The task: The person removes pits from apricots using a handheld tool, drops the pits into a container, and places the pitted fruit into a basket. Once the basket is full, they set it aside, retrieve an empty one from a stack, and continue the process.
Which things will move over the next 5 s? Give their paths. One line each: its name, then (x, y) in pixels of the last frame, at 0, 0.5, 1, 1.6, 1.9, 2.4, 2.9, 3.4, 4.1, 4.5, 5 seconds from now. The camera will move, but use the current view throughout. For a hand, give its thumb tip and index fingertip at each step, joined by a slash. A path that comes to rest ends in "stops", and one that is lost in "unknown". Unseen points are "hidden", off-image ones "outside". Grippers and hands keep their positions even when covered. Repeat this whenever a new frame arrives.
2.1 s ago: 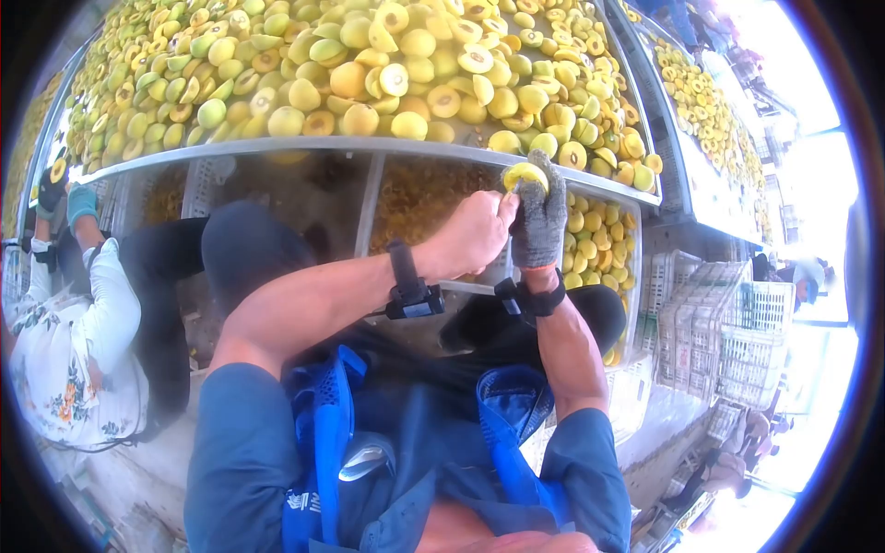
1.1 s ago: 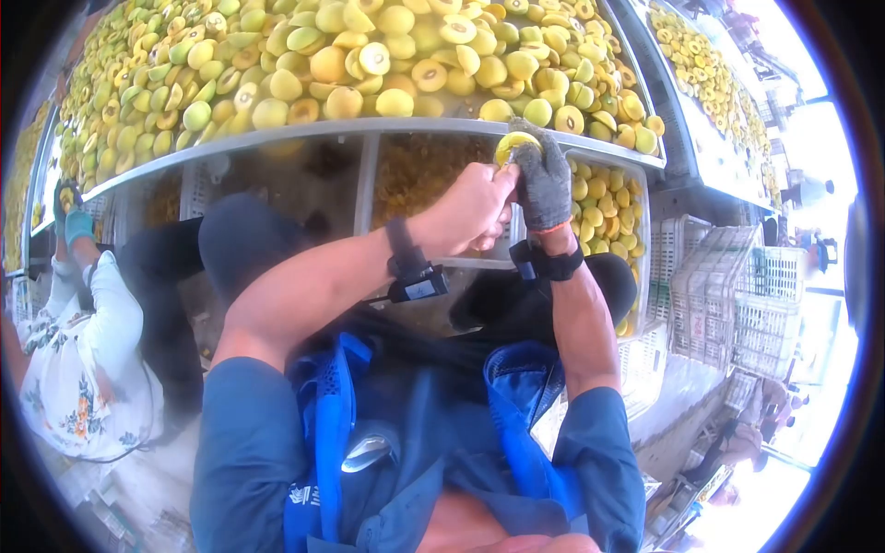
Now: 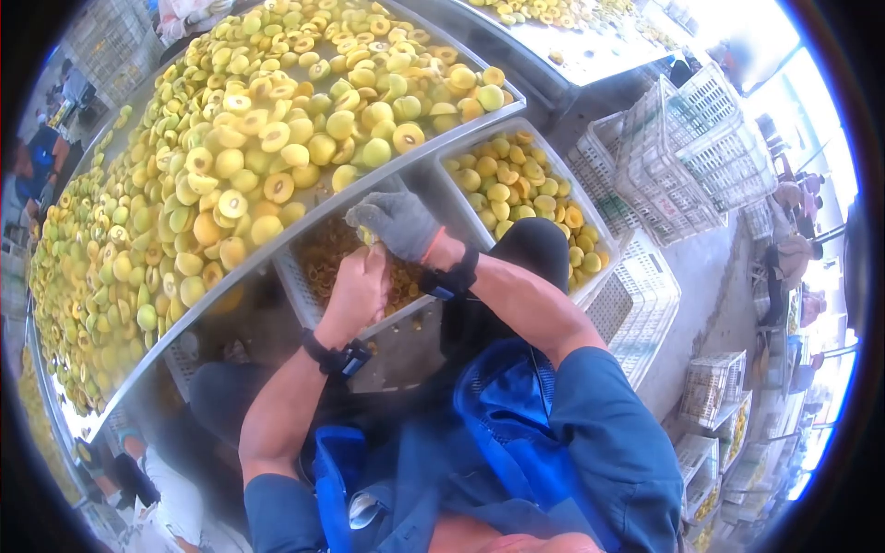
yellow apricot half: (366, 231) (368, 237) (359, 225) (355, 223) (360, 214) (363, 212) (376, 212) (413, 170) hidden hidden hidden
wooden-handled pitting tool: (369, 250) (368, 252) (357, 246) (350, 243) (357, 238) (354, 236) (346, 261) (337, 269) (362, 274) (361, 277) (365, 270)
left hand: (382, 245)/(390, 268) (381, 247)/(388, 275) (362, 242)/(371, 277) (353, 238)/(360, 280) (355, 228)/(368, 274) (347, 232)/(367, 264) (331, 238)/(354, 274) (322, 247)/(347, 273) (354, 257)/(369, 282) stops
right hand: (359, 214)/(355, 219) (356, 218)/(350, 221) (361, 226)/(347, 205) (356, 228)/(346, 206) (361, 219)/(357, 201) (355, 215)/(364, 200) (366, 214)/(365, 202) (431, 167)/(414, 143) (561, 285)/(578, 269) (547, 244)/(554, 227) (496, 170)/(503, 151)

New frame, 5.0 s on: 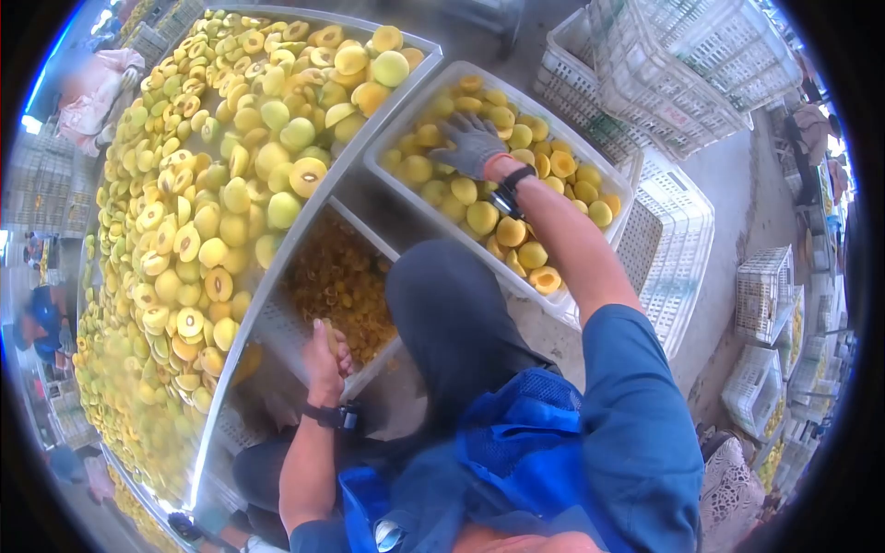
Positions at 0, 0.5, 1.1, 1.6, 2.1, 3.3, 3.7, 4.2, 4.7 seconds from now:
wooden-handled pitting tool: (329, 333) (333, 332) (337, 321) (340, 316) (342, 322) (349, 321) (381, 299) (393, 279) (418, 220)
empty bright white basket: (660, 249) (660, 249) (660, 249) (660, 249) (660, 249) (660, 249) (651, 268) (646, 379) (659, 356)
left hand: (313, 320)/(338, 339) (319, 317)/(343, 335) (324, 308)/(347, 327) (325, 300)/(350, 319) (328, 306)/(351, 326) (361, 312)/(369, 326) (396, 290)/(401, 302) (412, 276)/(412, 285) (443, 224)/(440, 236)
right hand: (439, 150)/(441, 120) (474, 128)/(466, 106) (466, 95)/(457, 80) (439, 173)/(433, 141) (466, 175)/(456, 153) (604, 231)/(619, 207) (605, 352)/(614, 348) (609, 463)/(614, 455) (631, 210)/(641, 202)

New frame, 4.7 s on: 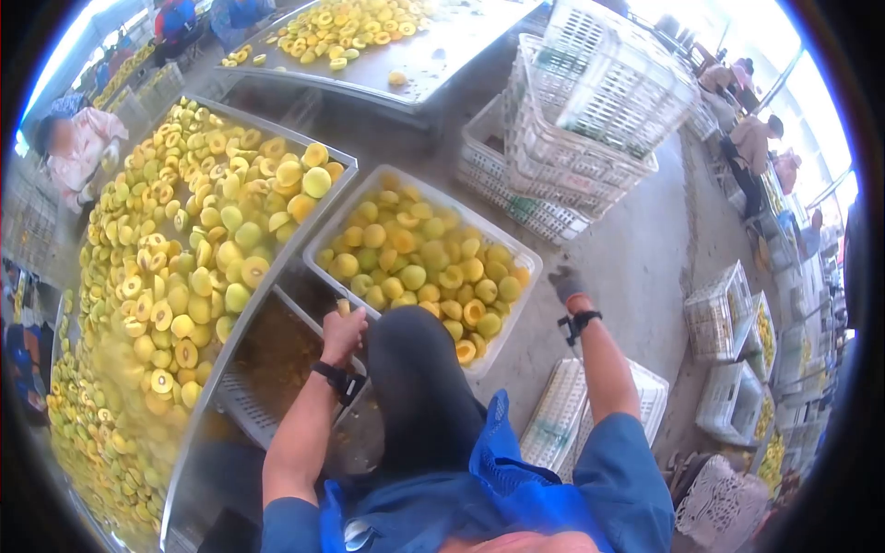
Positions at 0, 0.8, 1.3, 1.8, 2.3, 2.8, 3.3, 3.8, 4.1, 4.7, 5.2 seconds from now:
wooden-handled pitting tool: (343, 307) (360, 301) (360, 299) (360, 304) (361, 304) (360, 302) (360, 302) (345, 293) (339, 282) (381, 238) (433, 182)
white basket full of apricot halves: (422, 267) (422, 267) (425, 270) (415, 269) (418, 268) (423, 265) (423, 265) (423, 262) (424, 268) (454, 232) (488, 187)
empty stained white basket: (618, 80) (618, 80) (618, 80) (626, 113) (629, 105) (656, 109) stops
stack of white baskets: (553, 166) (553, 166) (553, 166) (556, 171) (552, 161) (571, 163) (579, 159) (595, 161) stops
left hand: (363, 309)/(362, 319) (377, 302)/(374, 313) (377, 304)/(374, 312) (375, 308)/(372, 314) (377, 305)/(376, 312) (377, 302)/(375, 308) (378, 303)/(376, 310) (365, 291)/(362, 301) (358, 283)/(356, 293) (400, 238)/(400, 245) (450, 189)/(448, 193)
right hand: (547, 277)/(557, 268) (584, 218)/(597, 211) (507, 138)/(510, 117) (481, 147)/(486, 142) (498, 161)/(499, 160) (547, 191)/(549, 192) (551, 167)/(553, 166) (550, 255)/(564, 248) (503, 324)/(506, 325) (539, 276)/(541, 281) (569, 217)/(575, 222)

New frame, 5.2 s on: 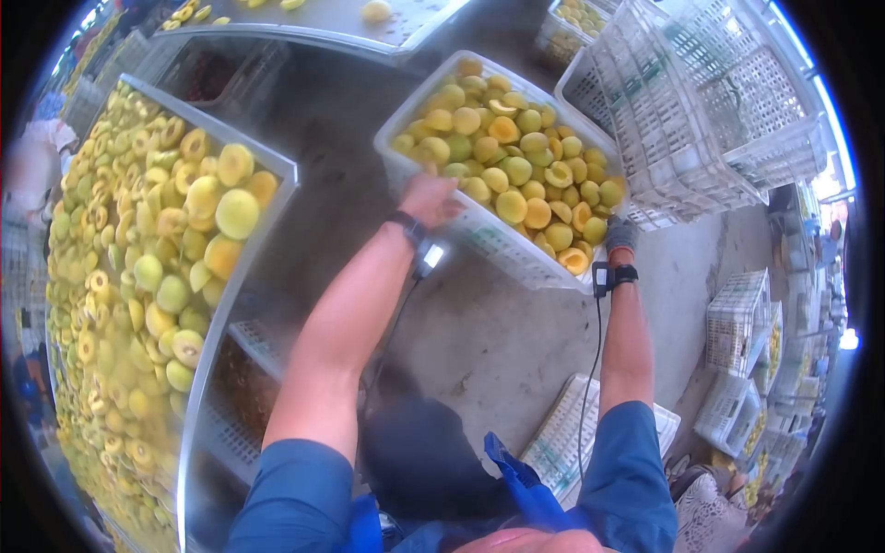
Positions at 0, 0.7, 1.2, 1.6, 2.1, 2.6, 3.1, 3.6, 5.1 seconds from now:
wooden-handled pitting tool: (430, 169) (293, 419) (216, 512) (215, 505) (228, 496) (232, 500) (241, 501) (243, 491) (237, 436)
empty bright white basket: (588, 440) (600, 502) (510, 455) (393, 329) (400, 306) (387, 325) (396, 280) (507, 371) (551, 369)
empty stained white basket: (747, 97) (747, 97) (747, 97) (747, 97) (747, 97) (747, 97) (747, 97) hidden (769, 79)
left hand: (455, 181)/(452, 183) (319, 432)/(324, 423) (241, 526)/(241, 505) (236, 517)/(240, 498) (251, 505)/(253, 487) (256, 508)/(261, 493) (265, 507)/(268, 493) (272, 497)/(273, 480) (269, 442)/(272, 430)
right hand: (610, 215)/(615, 219) (576, 447)/(595, 439) (449, 433)/(453, 423) (325, 361)/(324, 350) (298, 328)/(300, 317) (475, 402)/(513, 383) (484, 350)/(492, 342) (566, 442)/(579, 429) unknown

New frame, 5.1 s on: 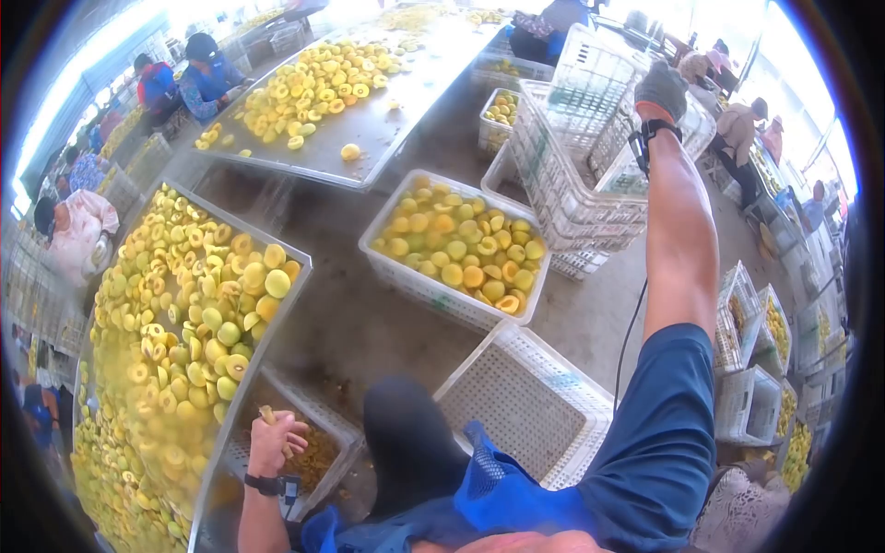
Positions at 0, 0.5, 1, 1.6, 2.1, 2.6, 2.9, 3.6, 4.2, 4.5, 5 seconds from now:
wooden-handled pitting tool: (267, 415) (266, 410) (158, 393) hidden (31, 327) (72, 286) (73, 309) (82, 306) (75, 334) (69, 335) (90, 345)
empty bright white basket: (526, 404) (526, 404) (526, 404) (526, 404) (528, 401) (621, 399) (716, 190) (650, 140) (645, 133) (648, 128) (633, 103)
empty stained white basket: (622, 100) (793, 141) (310, 318) (245, 340) (182, 361) (244, 331) (246, 330) (254, 328) (259, 325) (264, 322) (277, 328)

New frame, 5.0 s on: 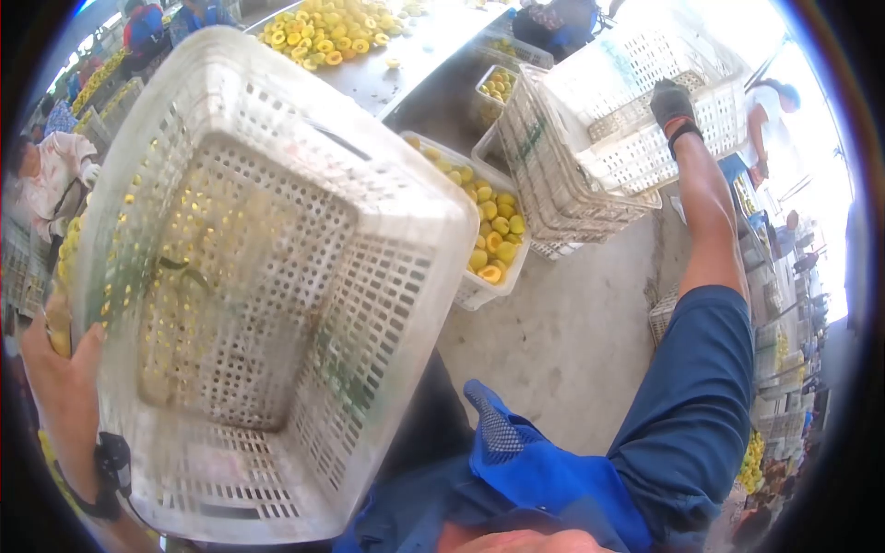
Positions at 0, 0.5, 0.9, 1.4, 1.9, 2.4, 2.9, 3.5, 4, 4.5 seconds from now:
wooden-handled pitting tool: (58, 329) (78, 323) (81, 315) (97, 327) (87, 356) hidden (229, 447) (389, 451) (345, 407) (320, 369)
empty bright white basket: (644, 105) (626, 106) (618, 102) (637, 103) (639, 90) (623, 114) stops
empty stained white basket: (256, 288) (264, 286) (271, 278) (267, 286) (267, 284) (251, 299) (475, 406) (479, 411) (401, 361) (367, 334)
left hand: (81, 335)/(59, 307) (95, 328)/(72, 290) (98, 321)/(77, 283) (112, 340)/(86, 301) (107, 356)/(75, 323) unknown
right hand: (661, 96)/(660, 92) (642, 118)/(641, 110) (652, 118)/(659, 124) (674, 102)/(688, 115) (620, 110)/(639, 123) (405, 439)/(398, 374) (669, 309)/(673, 270) (589, 336)/(587, 326) (479, 281)/(479, 264) (421, 258)/(417, 235)

